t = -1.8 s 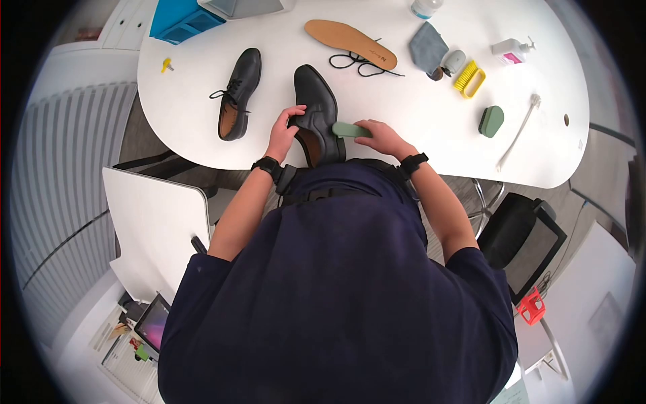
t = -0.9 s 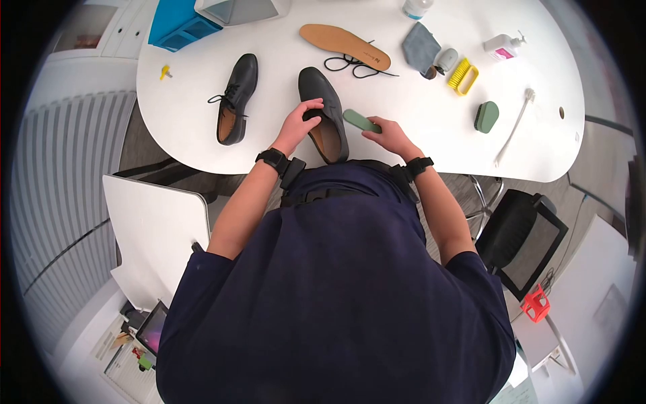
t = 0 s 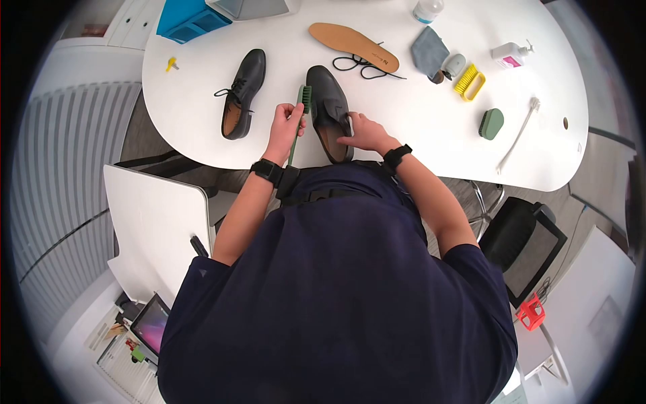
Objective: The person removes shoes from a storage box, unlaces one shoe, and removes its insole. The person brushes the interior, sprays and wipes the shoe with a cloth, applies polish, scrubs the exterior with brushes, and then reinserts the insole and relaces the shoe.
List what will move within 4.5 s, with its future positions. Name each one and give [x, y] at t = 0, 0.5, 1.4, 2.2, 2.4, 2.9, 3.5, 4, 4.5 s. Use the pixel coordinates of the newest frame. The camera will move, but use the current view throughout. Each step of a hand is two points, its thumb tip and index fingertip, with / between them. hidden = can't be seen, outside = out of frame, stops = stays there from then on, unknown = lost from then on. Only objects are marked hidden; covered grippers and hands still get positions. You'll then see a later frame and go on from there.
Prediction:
black leather shoe: [330, 112] [350, 106] [354, 103] [349, 105] [345, 106] [337, 111] [339, 112] [340, 114] [331, 115]
long-handled green brush: [299, 122] [320, 110] [324, 118] [331, 131] [329, 135] [318, 113] [392, 103] [466, 136] [463, 133]
left hand: [301, 106]/[296, 110] [332, 113]/[325, 99] [339, 125]/[338, 109] [344, 141]/[348, 124] [341, 147]/[345, 130] [316, 98]/[310, 93] [349, 117]/[349, 98] [334, 126]/[341, 110] [318, 132]/[324, 115]
right hand: [344, 138]/[352, 113] [359, 121]/[357, 115] [361, 120]/[355, 115] [360, 121]/[355, 118] [359, 121]/[357, 116] [353, 131]/[357, 115] [395, 126]/[397, 120] [455, 150]/[465, 145] [485, 127]/[498, 125]

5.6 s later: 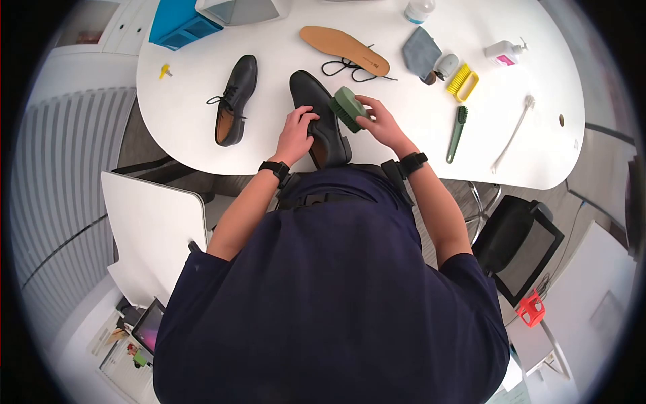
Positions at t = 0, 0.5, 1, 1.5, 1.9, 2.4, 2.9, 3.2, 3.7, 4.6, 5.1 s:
black leather shoe: [321, 119] [317, 117] [310, 116] [306, 119] [306, 123] [298, 125] [301, 127] [302, 125] [305, 125] [319, 131] [325, 130]
green block scrub brush: [348, 108] [336, 87] [308, 75] [327, 82] [302, 73] [307, 90] [291, 77] [314, 97] [319, 100] [354, 145] [369, 153]
left hand: [307, 136]/[316, 119] [305, 136]/[315, 119] [300, 139]/[311, 120] [297, 140]/[308, 122] [292, 144]/[304, 126] [287, 146]/[299, 128] [288, 145]/[301, 127] [289, 145]/[301, 126] [290, 144]/[300, 127] [299, 137]/[311, 121] [310, 135]/[317, 119]
right hand: [359, 120]/[358, 97] [334, 103]/[340, 79] [312, 86]/[315, 64] [326, 90]/[339, 71] [303, 85]/[305, 62] [313, 103]/[308, 80] [297, 90]/[291, 69] [321, 113]/[314, 89] [322, 116]/[323, 84] [351, 157]/[362, 122] [367, 165]/[374, 131]

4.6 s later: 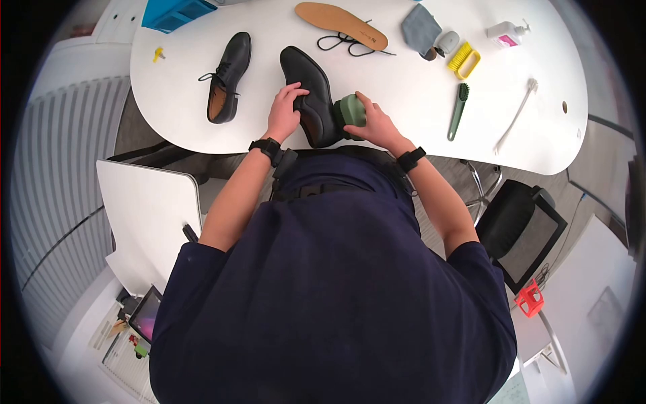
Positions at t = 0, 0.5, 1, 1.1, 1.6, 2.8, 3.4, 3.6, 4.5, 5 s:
black leather shoe: [312, 97] [319, 95] [316, 75] [316, 75] [314, 86] [337, 87] [341, 88] [337, 88] [321, 83] [321, 82]
green block scrub brush: [350, 115] [366, 124] [327, 105] [305, 109] [278, 117] [294, 49] [303, 60] [295, 50] [294, 104] [292, 103]
left hand: [293, 111]/[306, 93] [305, 107]/[312, 91] [298, 90]/[310, 89] [285, 84]/[306, 86] [255, 101]/[280, 95] [300, 41]/[287, 31] [312, 55]/[295, 41] [306, 43]/[286, 33] [307, 95]/[290, 80] [307, 96]/[292, 80]
right hand: [347, 129]/[359, 94] [364, 138]/[372, 104] [340, 104]/[331, 100] [318, 105]/[308, 108] [307, 118]/[315, 111] [354, 113]/[354, 114] [356, 112]/[352, 112] [351, 111]/[352, 114] [322, 101]/[330, 103] [322, 95]/[328, 99]

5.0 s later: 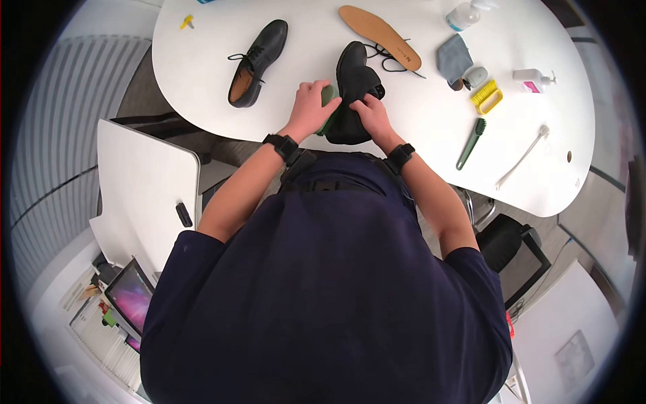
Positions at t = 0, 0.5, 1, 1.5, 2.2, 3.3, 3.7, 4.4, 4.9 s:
black leather shoe: [354, 91] [342, 97] [344, 63] [344, 63] [343, 97] [338, 89] [337, 88] [352, 91] [345, 94]
green block scrub brush: [328, 107] [314, 144] [341, 96] [406, 139] [500, 158] [499, 153] stops
tan insole: [382, 34] [382, 34] [382, 34] [382, 34] [382, 34] [380, 32] [394, 48] [413, 144] [398, 133]
left hand: [338, 102]/[326, 82] [323, 140]/[320, 121] [318, 78]/[328, 75] [376, 118]/[388, 103] [333, 116]/[340, 94] [329, 110]/[338, 93] [335, 104]/[337, 85] [354, 79]/[346, 79] [352, 84]/[342, 85]
right hand: [352, 104]/[356, 108] [330, 126]/[340, 121] [367, 112]/[351, 111] [422, 132]/[403, 123] [497, 157]/[510, 158] [401, 61]/[407, 42] [416, 82]/[424, 60] [446, 179]/[448, 155] [425, 171]/[435, 143]

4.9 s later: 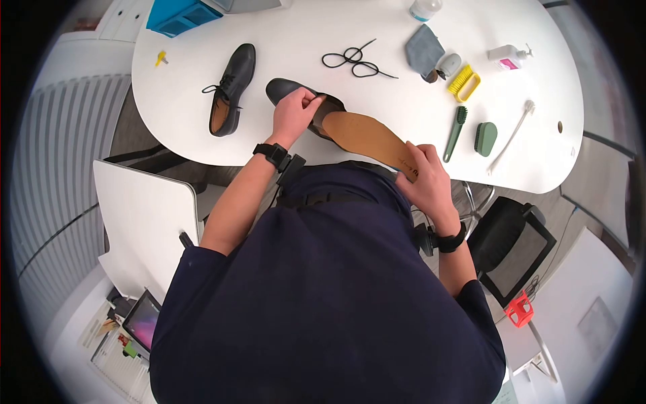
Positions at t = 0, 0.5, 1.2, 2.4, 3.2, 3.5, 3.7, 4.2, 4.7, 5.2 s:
black leather shoe: [314, 111] [306, 116] [312, 123] [303, 129] stops
tan insole: [371, 140] [360, 134] [327, 125] [308, 135] [303, 137] [308, 137] [307, 136] [311, 129] stops
left hand: [321, 99]/[312, 101] [314, 102]/[306, 104] [316, 113]/[309, 114] [303, 126]/[298, 126] [300, 126]/[295, 127] [301, 126]/[295, 126] [300, 126]/[295, 127] [299, 125]/[295, 126] [299, 126]/[295, 127] [303, 127]/[300, 123]
right hand: [403, 174]/[410, 145] [369, 157]/[376, 119] [326, 138]/[336, 118] [329, 143]/[328, 139] [347, 162]/[343, 157] [346, 154]/[346, 148] [338, 151]/[339, 145] [348, 111]/[344, 108] [381, 76]/[384, 73] [381, 112]/[381, 110]

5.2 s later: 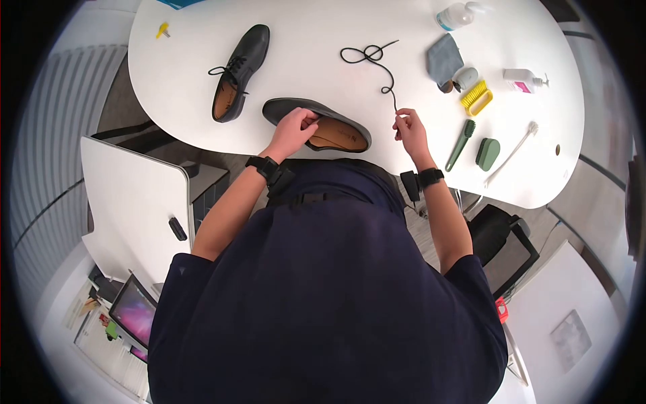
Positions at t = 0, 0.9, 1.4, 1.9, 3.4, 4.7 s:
black leather shoe: [318, 124] [345, 108] [344, 107] [343, 107] [329, 112] [327, 112]
left hand: [317, 125]/[314, 120] [325, 125]/[322, 98] [333, 126]/[338, 105] [317, 119]/[334, 109] [299, 118]/[300, 120] [301, 116]/[302, 117]
right hand: [396, 118]/[396, 115] [381, 111]/[379, 104] [352, 100]/[360, 94] [358, 105]/[363, 104] [339, 125]/[337, 111] [370, 126]/[362, 120]

